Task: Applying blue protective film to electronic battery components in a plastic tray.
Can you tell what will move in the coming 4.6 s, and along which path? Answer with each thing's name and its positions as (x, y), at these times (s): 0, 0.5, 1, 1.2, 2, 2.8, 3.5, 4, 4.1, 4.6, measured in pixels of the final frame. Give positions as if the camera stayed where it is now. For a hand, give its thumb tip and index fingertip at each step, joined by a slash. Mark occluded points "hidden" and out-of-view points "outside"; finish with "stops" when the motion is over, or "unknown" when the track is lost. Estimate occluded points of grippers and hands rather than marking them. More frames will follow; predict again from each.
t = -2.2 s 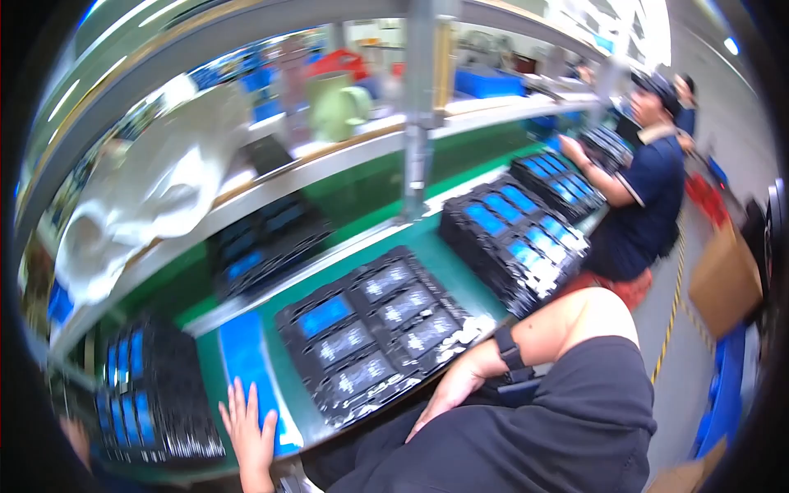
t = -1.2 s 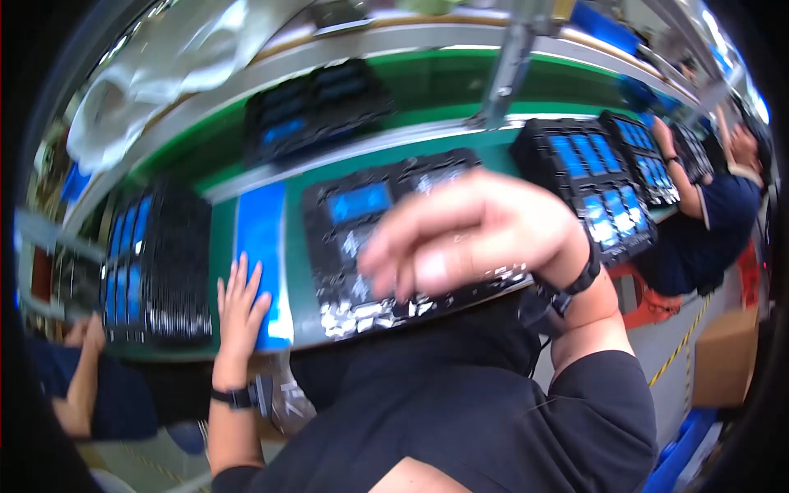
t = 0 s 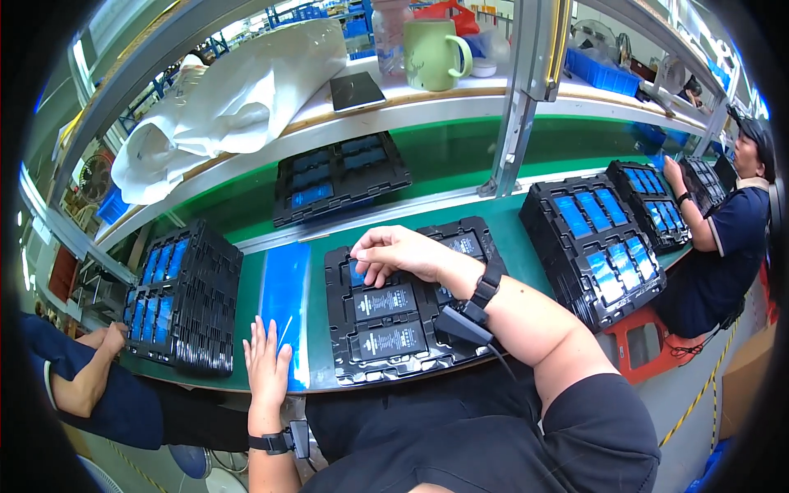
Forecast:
clear backing sheet with blue films: (286, 308) (281, 310) (339, 306) (338, 319) (316, 330) (310, 302) (277, 325) stops
blue protective film piece: hidden hidden hidden hidden hidden (332, 251) (376, 268) (387, 294) stops
left hand: (288, 347)/(269, 321) (260, 330)/(252, 317) (347, 351)/(332, 325) (321, 363)/(316, 331) (327, 363)/(313, 349) (265, 363)/(296, 362) (238, 341)/(258, 333) (256, 338)/(274, 334) stops
right hand: (358, 254)/(355, 257) (377, 216)/(406, 158) (355, 325)/(325, 313) (359, 319)/(343, 314) (351, 351)/(321, 335) (357, 277)/(350, 267) (379, 266)/(390, 263) (390, 283)/(401, 279) (392, 282)/(403, 280) (397, 284)/(405, 282)

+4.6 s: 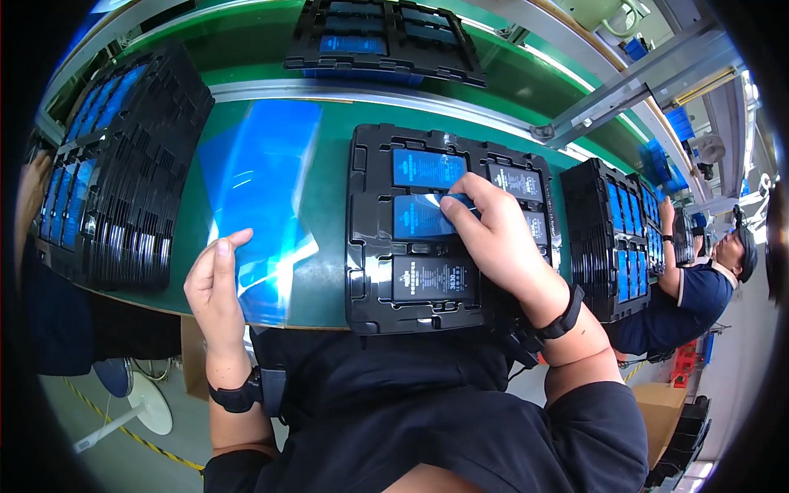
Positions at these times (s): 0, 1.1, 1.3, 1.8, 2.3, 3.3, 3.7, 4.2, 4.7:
clear backing sheet with blue films: (255, 219) (250, 210) (252, 228) (342, 266) (253, 261) (257, 251) stops
blue protective film piece: hidden hidden hidden hidden (520, 158) (502, 181) (500, 182) (500, 180) (511, 172)
left hand: (220, 242)/(242, 234) (239, 249)/(236, 223) (250, 272)/(228, 230) (336, 332)/(309, 279) (154, 309)/(226, 271) (199, 273)/(238, 261) (206, 272)/(239, 261) (209, 267)/(240, 258) (212, 267)/(241, 258)
right hand: (449, 204)/(455, 203) (447, 214)/(463, 160) (444, 247)/(453, 174) (401, 313)/(384, 308) (536, 156)/(542, 160) (512, 176)/(520, 176) (511, 178)/(518, 175) (523, 177)/(532, 175) (536, 166)/(539, 171)

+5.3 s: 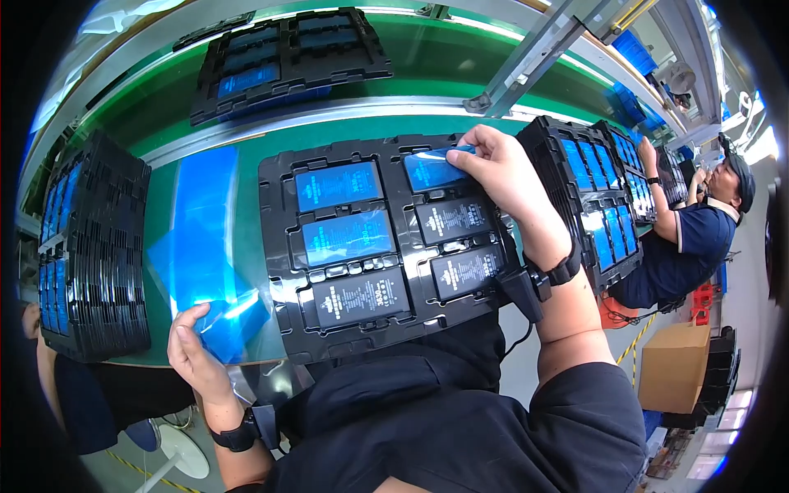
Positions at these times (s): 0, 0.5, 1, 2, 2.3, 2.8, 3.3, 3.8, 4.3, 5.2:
clear backing sheet with blue films: (212, 296) (214, 300) (215, 305) (283, 384) (267, 401) (225, 346) (226, 341) (227, 358) (267, 387) (311, 390)
blue protective film piece: hidden hidden hidden hidden (325, 283) (352, 290) (357, 291) (350, 297) (363, 291) (363, 291)
right hand: (451, 157)/(463, 156) (449, 161)/(462, 157) (520, 256)/(510, 148) (326, 408)/(303, 401) (377, 291)/(388, 281) (366, 271)/(385, 264) (370, 277)/(386, 267) (369, 284)/(383, 272) (332, 399)/(288, 367) (471, 190)/(479, 194)

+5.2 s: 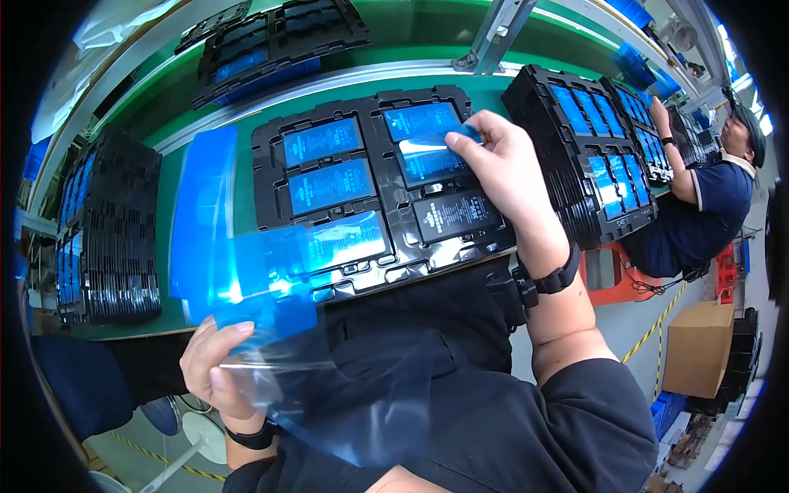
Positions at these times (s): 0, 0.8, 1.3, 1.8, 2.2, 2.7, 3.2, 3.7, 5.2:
clear backing sheet with blue films: (290, 333) (302, 288) (301, 291) (299, 278) (321, 262) (318, 252) (346, 227) (355, 225) (325, 239)
blue protective film piece: (435, 154) (433, 162) (431, 163) (459, 132) (459, 155) (457, 122) (448, 146) (457, 149) (440, 146)
left hand: (216, 369)/(238, 328) (266, 329)/(279, 306) (267, 330)/(279, 310) (271, 318)/(279, 299) (300, 305)/(309, 288) (301, 285)/(314, 270) (323, 254)/(333, 235) (333, 249)/(339, 234) (291, 268)/(294, 253)
right hand: (454, 136)/(465, 141) (449, 148)/(461, 150) (450, 150)/(461, 148) (472, 124)/(478, 132) (475, 137)/(482, 138) (478, 117)/(484, 128) (467, 132)/(473, 139) (469, 130)/(477, 137) (456, 131)/(465, 140)

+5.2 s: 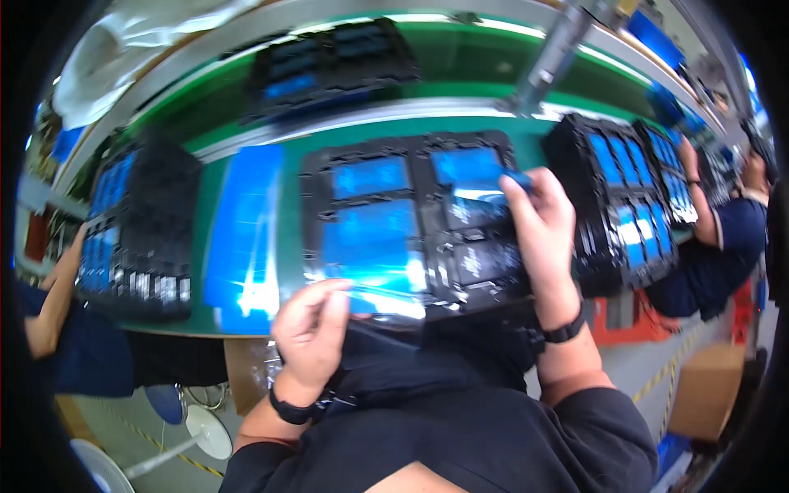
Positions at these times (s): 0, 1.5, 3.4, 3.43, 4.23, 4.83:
clear backing sheet with blue films: (374, 274) (368, 287) (443, 302) (445, 302) (381, 381) (382, 373)
blue protective film piece: (487, 195) (480, 209) stops
blue protective film piece: hidden hidden (523, 211) (531, 207) (497, 250) (489, 259)
left hand: (338, 297)/(343, 283) (336, 306)/(338, 289) (402, 317)/(393, 323) (401, 318)/(394, 323) (321, 365)/(344, 341) (324, 356)/(343, 335)
right hand: (504, 182)/(511, 190) (496, 202)/(506, 203) (527, 240)/(528, 228) (541, 233)/(543, 220) (506, 246)/(520, 243) (497, 259)/(512, 249)

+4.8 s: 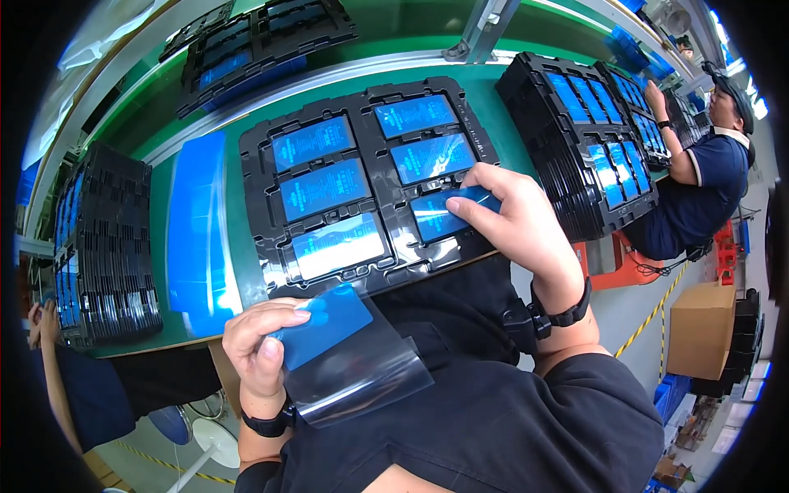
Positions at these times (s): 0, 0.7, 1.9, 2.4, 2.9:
clear backing sheet with blue films: (348, 352) (350, 349) (347, 335) (359, 316) (355, 312)
blue protective film piece: (449, 211) (451, 211) (452, 206) (468, 189) (468, 189)
left hand: (280, 344)/(300, 317) (281, 344)/(301, 317) (300, 321)/(315, 305) (310, 297)/(330, 282) (303, 290)/(329, 279)
right hand: (456, 209)/(472, 196) (456, 206)/(471, 194) (453, 204)/(465, 173) (488, 151)/(497, 133) (493, 149)/(500, 129)

